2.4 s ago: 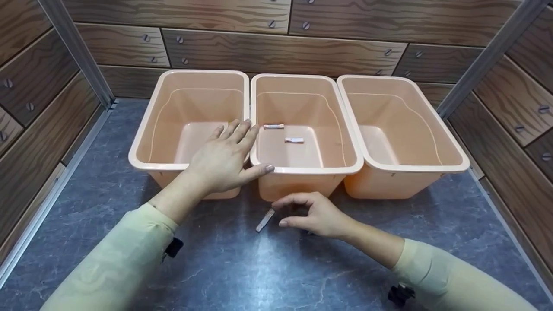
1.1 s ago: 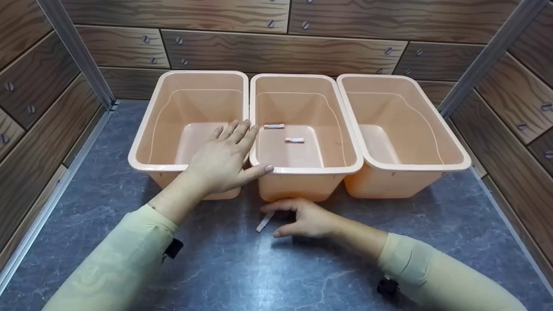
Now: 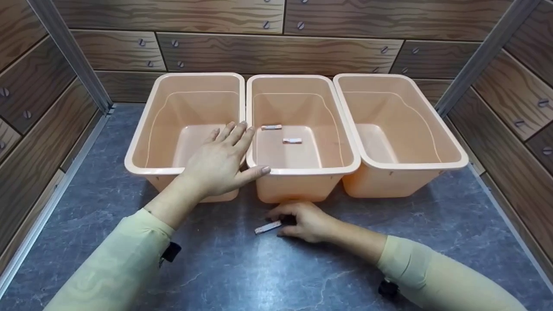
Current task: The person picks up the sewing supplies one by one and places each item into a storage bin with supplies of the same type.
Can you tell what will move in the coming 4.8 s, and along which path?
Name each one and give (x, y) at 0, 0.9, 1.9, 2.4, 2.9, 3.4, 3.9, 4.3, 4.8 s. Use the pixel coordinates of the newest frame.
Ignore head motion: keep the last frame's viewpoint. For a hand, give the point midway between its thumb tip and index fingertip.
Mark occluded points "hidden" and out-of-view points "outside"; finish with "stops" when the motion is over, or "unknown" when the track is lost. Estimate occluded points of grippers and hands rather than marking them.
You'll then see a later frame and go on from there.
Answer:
small white and red sewing packet: (268, 227) (268, 230) (267, 233) (265, 232) (267, 233) (272, 232) (279, 220) (283, 199) (288, 174)
right hand: (279, 228) (280, 228) (281, 230) (279, 228) (281, 229) (286, 227) (295, 215) (303, 194) (309, 171)

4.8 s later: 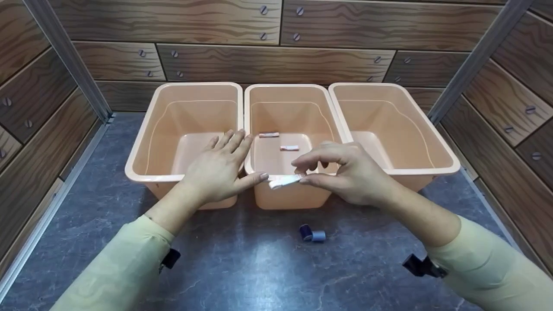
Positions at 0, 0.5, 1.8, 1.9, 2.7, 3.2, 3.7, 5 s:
small white and red sewing packet: (285, 181) (291, 155) (289, 123) (289, 122) (287, 116) (286, 115) (284, 123) (282, 158)
right hand: (306, 177) (309, 155) (306, 126) (305, 125) (303, 120) (301, 119) (298, 126) (316, 106)

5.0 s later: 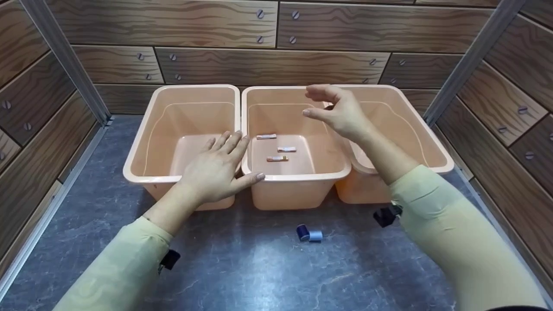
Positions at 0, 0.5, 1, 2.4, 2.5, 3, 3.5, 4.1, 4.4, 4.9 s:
right hand: (312, 107) (343, 105) (387, 110) (427, 151) stops

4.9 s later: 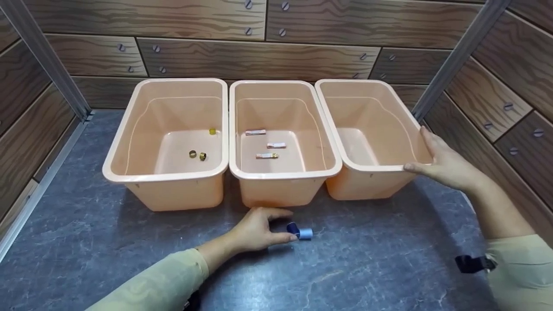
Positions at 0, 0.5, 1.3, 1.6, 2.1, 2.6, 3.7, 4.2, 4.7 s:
dark blue thread spool: (293, 230) (293, 230) (293, 229) (293, 229) (292, 228) (292, 228) (305, 223) (324, 213) (340, 198)
left hand: (302, 229) (303, 232) (302, 234) (302, 234) (302, 233) (302, 232) (314, 228) (332, 219) (346, 204)

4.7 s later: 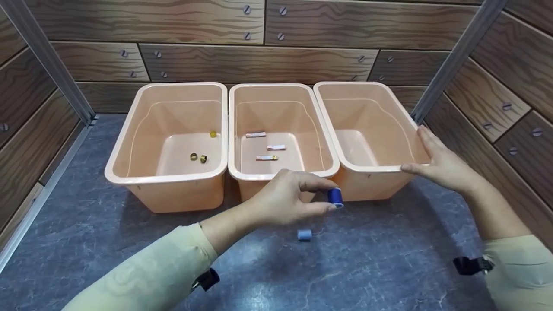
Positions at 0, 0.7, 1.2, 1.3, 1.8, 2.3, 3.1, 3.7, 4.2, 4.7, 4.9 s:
dark blue thread spool: (335, 198) (348, 152) (356, 130) (357, 126) (366, 116) (369, 112) (366, 115) (363, 120) hidden hidden hidden
left hand: (343, 204) (356, 159) (365, 138) (364, 135) (374, 124) (376, 119) (374, 123) (371, 128) (368, 126) (380, 115) (384, 116)

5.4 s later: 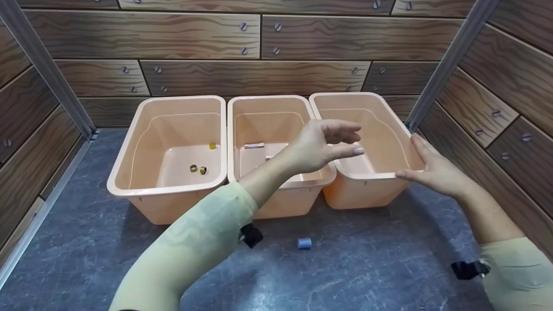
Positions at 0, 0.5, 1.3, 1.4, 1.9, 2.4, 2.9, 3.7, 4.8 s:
left hand: (367, 145) (354, 164) (337, 197) (337, 203) (328, 221) (323, 234) (319, 239) (316, 240) (315, 245)

